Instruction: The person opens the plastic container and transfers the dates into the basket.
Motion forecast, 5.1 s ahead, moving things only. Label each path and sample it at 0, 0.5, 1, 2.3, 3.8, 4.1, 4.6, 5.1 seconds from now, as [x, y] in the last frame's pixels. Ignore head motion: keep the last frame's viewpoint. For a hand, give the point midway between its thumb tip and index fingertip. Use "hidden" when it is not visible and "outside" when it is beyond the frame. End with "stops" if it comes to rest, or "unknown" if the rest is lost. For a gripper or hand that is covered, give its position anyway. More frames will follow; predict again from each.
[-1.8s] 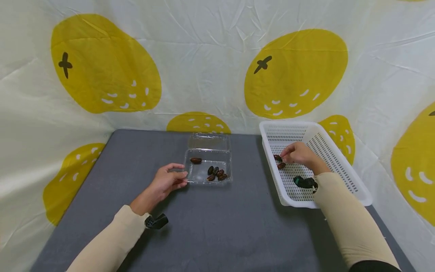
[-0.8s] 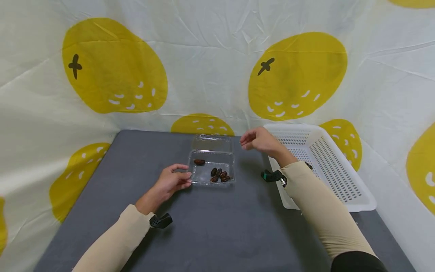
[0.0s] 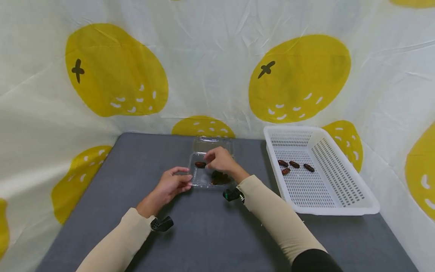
reddish-brown date: [200, 165] [199, 166] [199, 169] [222, 156] [278, 157] [288, 160] [295, 163] [296, 165]
right hand: [209, 165] [205, 169] [206, 171] [227, 159] [285, 160] [295, 163] [302, 165] [303, 166]

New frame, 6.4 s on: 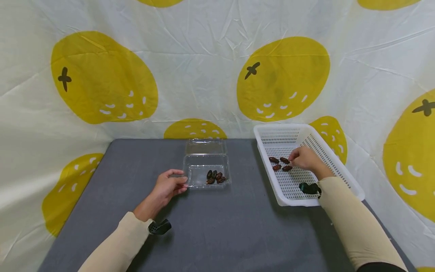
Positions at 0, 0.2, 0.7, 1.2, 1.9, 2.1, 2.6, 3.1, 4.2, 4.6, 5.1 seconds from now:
dark brown date: [209, 175] [209, 175] [209, 175] [209, 175] [209, 175] [209, 175] [209, 175] hidden [204, 175] [204, 169] [211, 164]
right hand: [294, 164] [290, 161] [274, 154] [252, 155] [229, 164] [226, 166] [216, 170] [210, 171] [207, 174] [208, 170] [215, 165]

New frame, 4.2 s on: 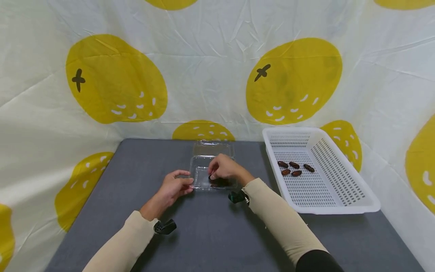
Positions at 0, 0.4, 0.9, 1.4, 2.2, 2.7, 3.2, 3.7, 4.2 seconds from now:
dark brown date: [211, 178] [211, 172] [218, 167] [232, 166] [261, 165] [274, 165] [281, 164] [290, 165] [295, 165]
right hand: [213, 177] [214, 173] [222, 168] [237, 166] [266, 166] [279, 166] [286, 165] [295, 165] [301, 164]

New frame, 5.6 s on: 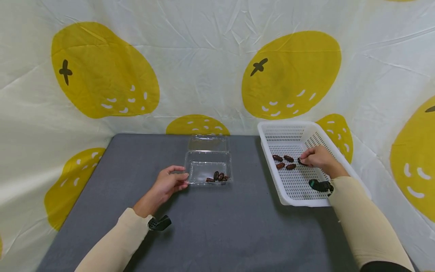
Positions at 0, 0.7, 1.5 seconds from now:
right hand: [306, 161] [302, 159] [266, 146]

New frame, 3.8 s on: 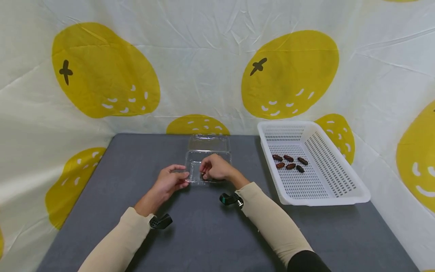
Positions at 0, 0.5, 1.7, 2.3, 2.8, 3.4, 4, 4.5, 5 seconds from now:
reddish-brown date: [203, 176] [204, 168] [244, 158] [279, 161] [285, 161] [284, 161] [279, 166] [279, 172] [280, 174]
right hand: [207, 177] [208, 171] [248, 160] [284, 162] [290, 162] [290, 161] [285, 167] [284, 172] [285, 173]

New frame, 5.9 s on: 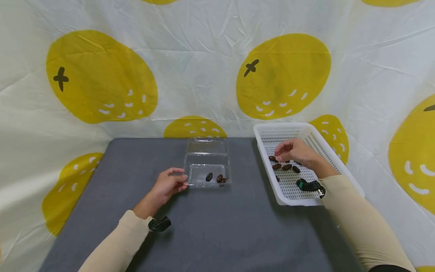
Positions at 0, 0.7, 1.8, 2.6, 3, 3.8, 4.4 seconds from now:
dark brown date: [209, 177] [209, 177] [209, 177] [207, 178] [206, 175] [215, 169] [242, 161]
right hand: [281, 158] [251, 157] [213, 174] [212, 178] [211, 175] [220, 169] [247, 161]

